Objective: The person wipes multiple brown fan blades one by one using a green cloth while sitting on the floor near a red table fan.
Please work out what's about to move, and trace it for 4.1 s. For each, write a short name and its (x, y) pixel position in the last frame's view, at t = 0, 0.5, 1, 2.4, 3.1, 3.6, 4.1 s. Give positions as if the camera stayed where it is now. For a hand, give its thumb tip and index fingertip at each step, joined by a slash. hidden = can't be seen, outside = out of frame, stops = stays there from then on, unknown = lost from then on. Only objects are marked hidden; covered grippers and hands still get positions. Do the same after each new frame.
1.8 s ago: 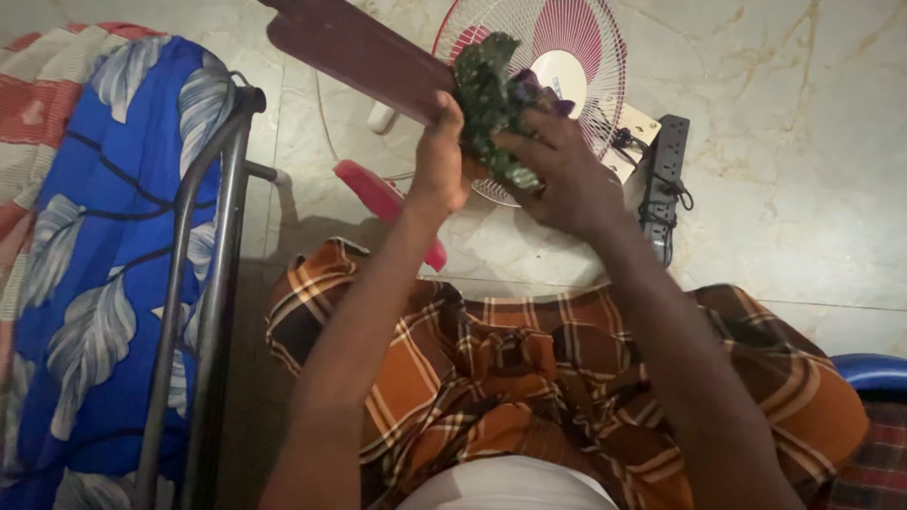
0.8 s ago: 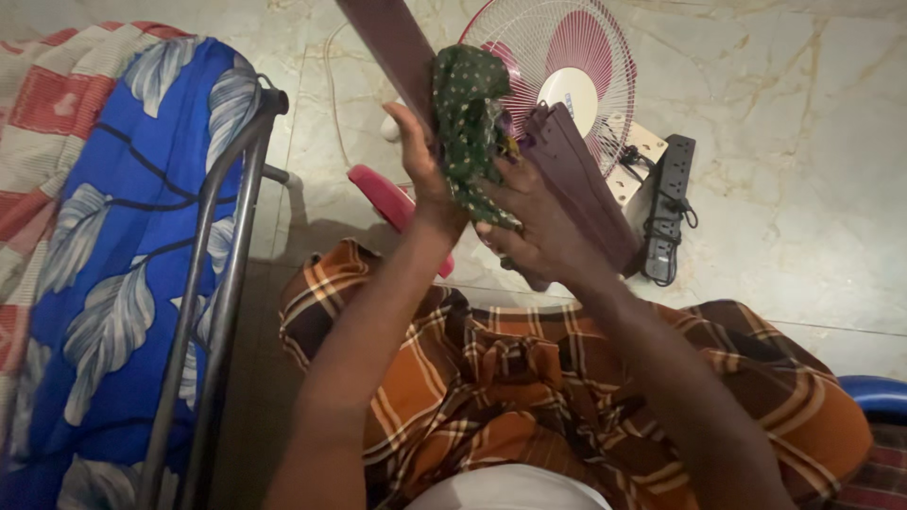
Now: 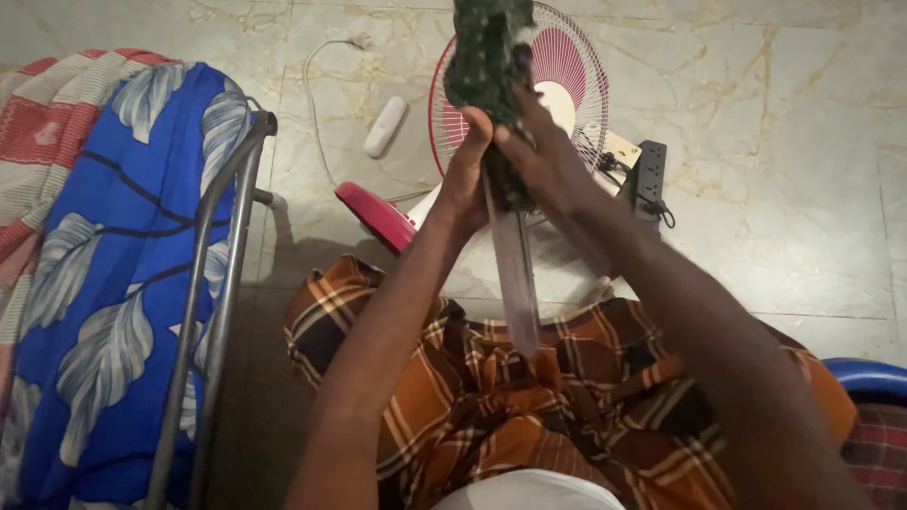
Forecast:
brown ceiling fan blade: (502, 184) (556, 214) (545, 200) (574, 208) (587, 211) (589, 184) (573, 201)
green patterned cloth: (490, 60) (601, 76) (600, 78) (683, 41) (724, 61) (704, 39) (636, 68)
left hand: (467, 118)/(525, 114) (567, 147)/(598, 161) (568, 188)/(577, 192) (566, 238)/(603, 177) (564, 247)/(587, 212) (607, 182)/(593, 168) (597, 169)/(583, 162)
right hand: (504, 129)/(499, 85) (578, 128)/(588, 91) (581, 124)/(595, 80) (637, 100)/(670, 46) (743, 58)/(762, 55) (686, 62)/(749, 46) (597, 145)/(619, 93)

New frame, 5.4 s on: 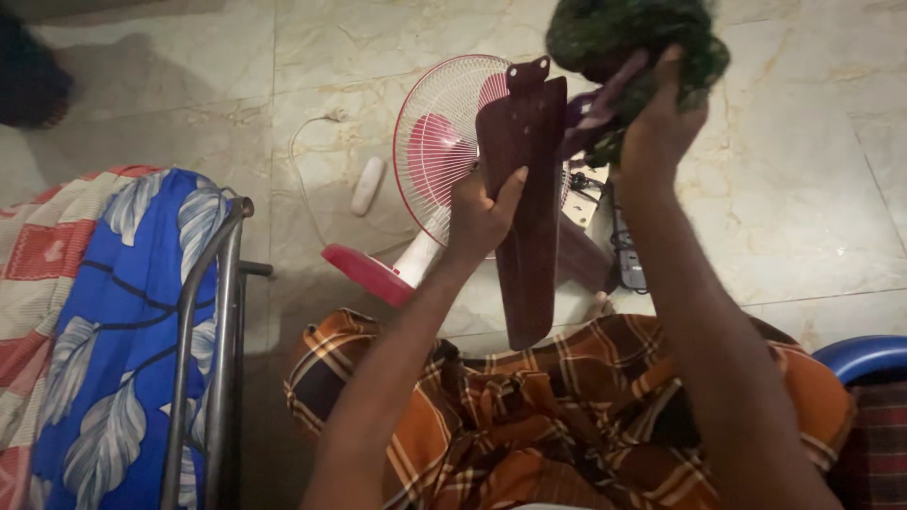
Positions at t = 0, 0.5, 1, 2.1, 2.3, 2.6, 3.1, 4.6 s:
brown ceiling fan blade: (524, 205) (524, 209) (503, 210) (491, 215) (474, 199) (459, 190) (462, 182) (498, 200)
green patterned cloth: (631, 54) (601, 74) (568, 103) (531, 104) (533, 135) (505, 186) (479, 162) (550, 119)
left hand: (523, 174)/(518, 167) (517, 170)/(517, 163) (514, 191)/(509, 168) (470, 147)/(473, 141) (424, 131)/(427, 123) (396, 116)/(405, 147) (472, 152)/(409, 108) (477, 135)/(461, 127)
right hand: (680, 54)/(667, 49) (593, 95)/(605, 62) (562, 135)/(576, 105) (524, 145)/(533, 126) (519, 143)/(520, 136) (476, 192)/(486, 185) (472, 206)/(474, 180) (527, 136)/(545, 111)

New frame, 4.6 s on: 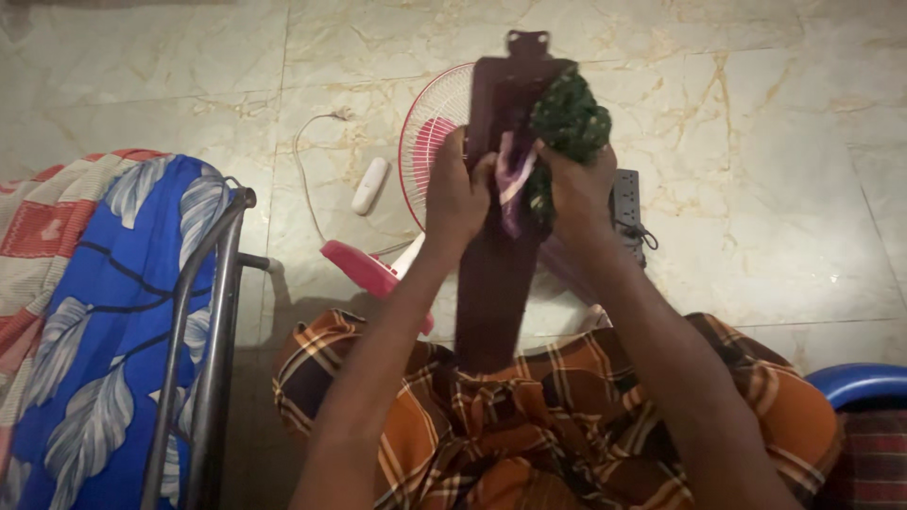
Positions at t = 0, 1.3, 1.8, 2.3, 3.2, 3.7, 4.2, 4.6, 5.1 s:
brown ceiling fan blade: (503, 205) (377, 115) (446, 123) (475, 128) (504, 183) (386, 167) (434, 149) (386, 165) (437, 172)
green patterned cloth: (560, 130) (571, 168) (559, 155) (537, 150) (463, 149) (488, 176) (468, 139) (460, 184) (455, 190)
left hand: (488, 141)/(472, 132) (426, 125)/(415, 106) (477, 147)/(494, 127) (481, 157)/(516, 130) (469, 198)/(514, 158) (425, 199)/(458, 134) (465, 182)/(514, 145) (373, 183)/(421, 124) (399, 202)/(467, 147)
right hand: (536, 145)/(556, 122) (565, 161)/(567, 148) (579, 158)/(568, 136) (554, 172)/(570, 143) (486, 189)/(474, 153) (527, 214)/(514, 184) (506, 190)/(488, 144) (507, 224)/(483, 186) (466, 251)/(456, 213)

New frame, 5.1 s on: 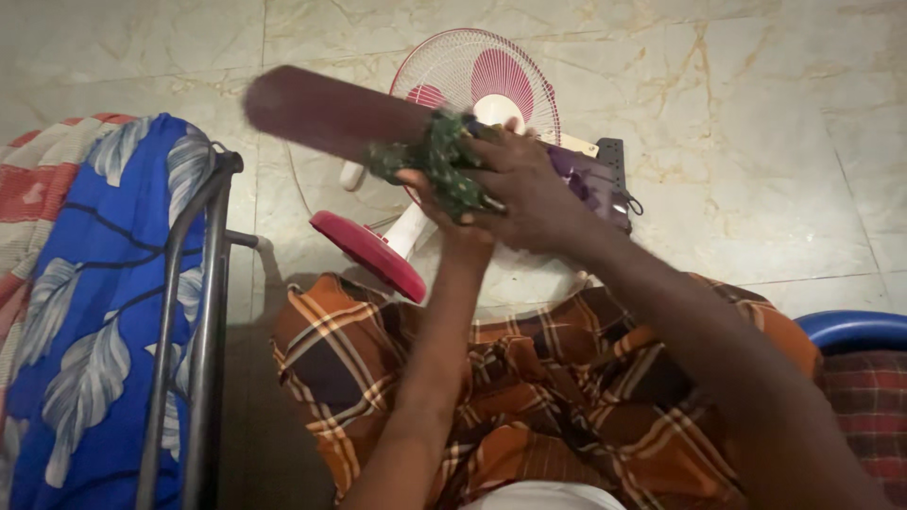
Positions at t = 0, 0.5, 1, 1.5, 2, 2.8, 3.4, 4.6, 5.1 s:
brown ceiling fan blade: (432, 146) (379, 151) (333, 151) (318, 152) (325, 142) (341, 148) (352, 149) (346, 158) (360, 142)
green patterned cloth: (451, 163) (449, 173) (490, 170) (502, 167) (569, 91) (581, 86) (547, 140) (530, 140) (497, 134)
left hand: (396, 177)/(461, 120) (369, 175)/(413, 113) (327, 174)/(368, 106) (316, 164)/(363, 103) (337, 159)/(376, 94) (332, 164)/(365, 97) (347, 161)/(378, 97) (352, 166)/(363, 106) (395, 164)/(409, 98)
right hand: (464, 223)/(452, 186) (471, 226)/(452, 193) (506, 204)/(494, 184) (515, 212)/(504, 203) (582, 119)/(599, 62) (564, 144)/(591, 100) (524, 219)/(542, 178) (510, 197)/(543, 188) (522, 158)/(526, 103)

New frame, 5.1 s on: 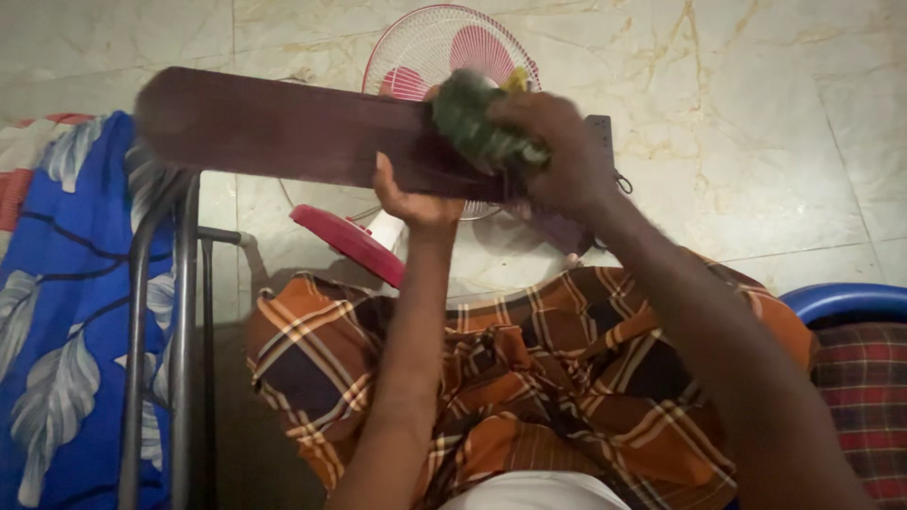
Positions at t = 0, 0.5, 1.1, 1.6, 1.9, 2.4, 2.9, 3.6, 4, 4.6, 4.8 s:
brown ceiling fan blade: (340, 137) (411, 139) (407, 114) (426, 113) (421, 118) (457, 134) (500, 149) (500, 184) (508, 166) (496, 167) (497, 174)
green patterned cloth: (482, 125) (446, 150) (471, 110) (472, 95) (466, 99) (488, 77) (525, 29) (479, 75) (535, 29) (551, 21) (498, 36)
left hand: (377, 159)/(390, 90) (432, 171)/(480, 129) (435, 173)/(472, 132) (501, 202)/(500, 165) (461, 181)/(493, 158) (520, 219)/(516, 177) (526, 237)/(509, 159) (520, 239)/(526, 198) (520, 227)/(516, 179) (502, 117)/(502, 103) (495, 136)/(494, 110)
right hand: (508, 148)/(510, 91) (449, 220)/(441, 164) (488, 174)/(478, 121) (482, 159)/(488, 99) (482, 161)/(482, 108) (492, 153)/(500, 96) (514, 86)/(521, 36) (457, 160)/(506, 65) (534, 77)/(548, 26) (550, 76)/(557, 23) (515, 88)/(521, 20)

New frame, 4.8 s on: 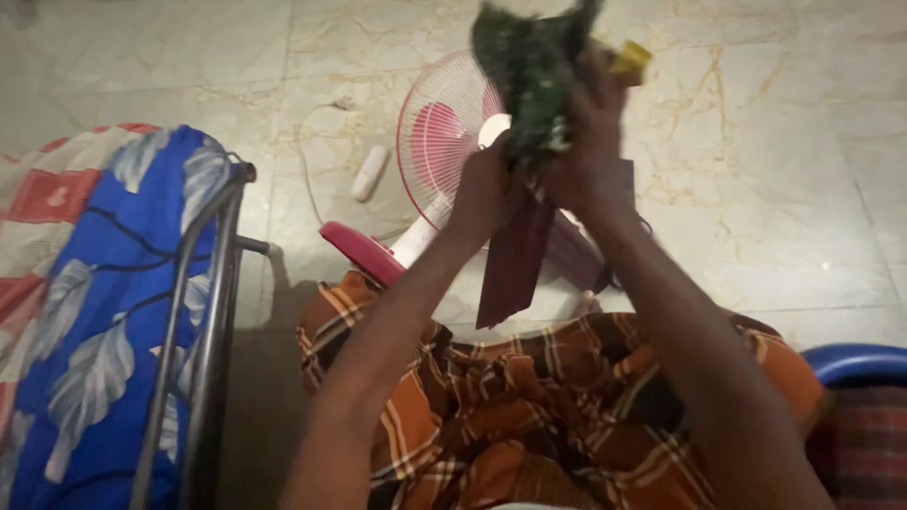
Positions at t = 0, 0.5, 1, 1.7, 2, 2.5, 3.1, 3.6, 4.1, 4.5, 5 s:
brown ceiling fan blade: (524, 198) (524, 201) (522, 195) (525, 209) (530, 204) (529, 196) (518, 188) (455, 130) (479, 119) (505, 139) (513, 153)
green patterned cloth: (539, 74) (563, 76) (506, 130) (513, 133) (592, 76) (573, 82) (579, 87) (504, 192) (535, 183) (552, 149) (503, 172)
left hand: (526, 164)/(527, 140) (530, 172)/(527, 146) (534, 176)/(526, 146) (547, 189)/(544, 169) (543, 185)/(534, 165) (537, 167)/(530, 140) (525, 164)/(524, 150) (437, 101)/(433, 90) (478, 140)/(473, 104) (517, 191)/(500, 138) (495, 202)/(499, 191)
right hand: (549, 121)/(561, 61) (563, 121)/(565, 98) (529, 145)/(533, 131) (536, 150)/(542, 139) (582, 105)/(599, 86) (582, 102)/(583, 88) (566, 124)/(573, 97) (503, 213)/(501, 188) (523, 175)/(522, 141) (552, 149)/(544, 137) (506, 198)/(500, 196)

